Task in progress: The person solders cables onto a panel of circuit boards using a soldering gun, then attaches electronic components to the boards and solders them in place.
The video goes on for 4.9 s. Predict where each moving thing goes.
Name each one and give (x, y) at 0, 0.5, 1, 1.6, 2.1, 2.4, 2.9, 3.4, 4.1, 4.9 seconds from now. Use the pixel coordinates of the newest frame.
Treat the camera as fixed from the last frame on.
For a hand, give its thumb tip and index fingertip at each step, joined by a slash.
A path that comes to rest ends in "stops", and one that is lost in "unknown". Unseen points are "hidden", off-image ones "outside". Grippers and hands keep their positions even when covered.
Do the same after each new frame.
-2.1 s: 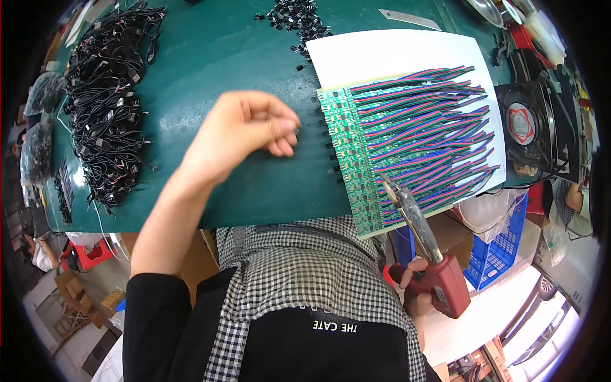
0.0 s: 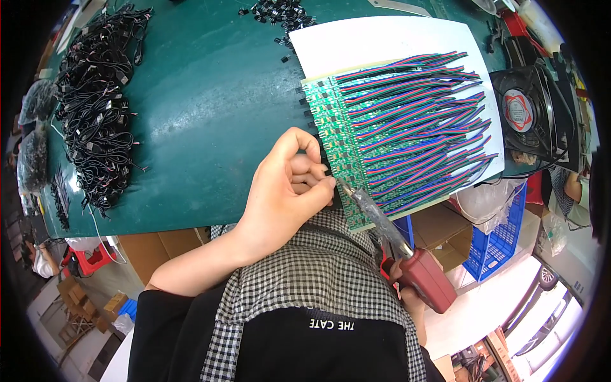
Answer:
red soldering gun: (414, 262) (419, 264) (417, 265) (445, 257) (439, 266) (429, 267) (419, 269) (414, 268) (420, 271) (448, 261)
left hand: (330, 180)/(315, 161) (328, 180)/(315, 157) (329, 181)/(315, 159) (281, 59)/(273, 48) (305, 186)/(304, 170) (333, 208)/(334, 194) (332, 195)/(326, 190) (333, 195)/(322, 188) (334, 194)/(324, 190) (275, 43)/(275, 29)
right hand: (387, 296)/(401, 256) (389, 298)/(407, 260) (394, 300)/(407, 258) (435, 296)/(425, 250) (426, 304)/(416, 258) (419, 303)/(402, 268) (400, 299)/(408, 262) (386, 305)/(412, 259) (397, 304)/(411, 263) (439, 302)/(426, 255)

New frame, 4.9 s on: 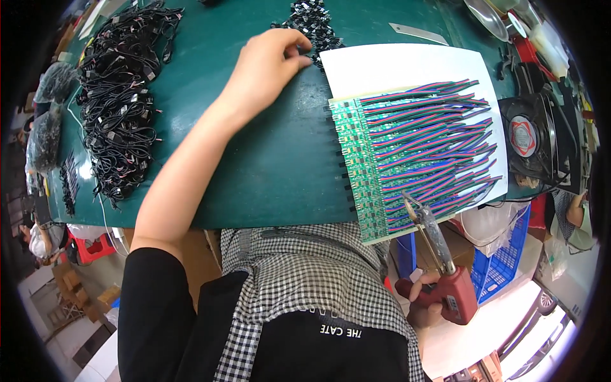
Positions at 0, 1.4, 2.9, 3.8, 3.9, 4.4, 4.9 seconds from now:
red soldering gun: (450, 276) (408, 287) (411, 288) (523, 283) (531, 242) (503, 285) (477, 302)
left hand: (303, 60)/(304, 46) (351, 211)/(341, 198) (353, 210)/(340, 201) (337, 211)/(326, 199) (334, 188)/(325, 181) (313, 60)/(314, 52) (266, 74)/(262, 75)
right hand: (439, 314)/(429, 271) (381, 316)/(403, 278) (388, 318)/(403, 280) (515, 284)/(524, 265) (526, 238)/(528, 234) (500, 288)/(504, 276) (459, 324)/(468, 291)

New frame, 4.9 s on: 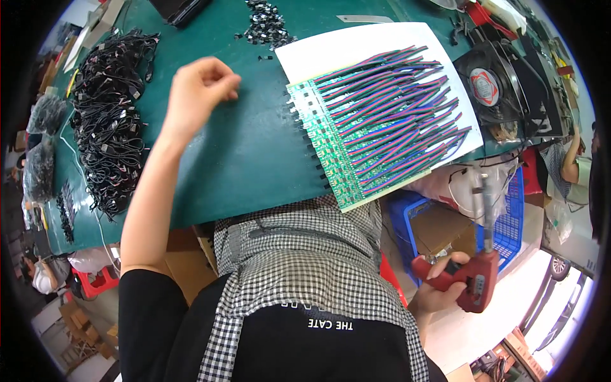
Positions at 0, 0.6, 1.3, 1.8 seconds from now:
red soldering gun: (481, 264) (441, 250) (416, 267) (415, 269)
left hand: (238, 77)/(235, 80) (289, 167)/(300, 166) (332, 196)/(320, 182) (330, 196)/(318, 181)
right hand: (468, 289)/(470, 256) (429, 285)/(416, 245) (398, 299)/(397, 266) (394, 303)/(400, 267)

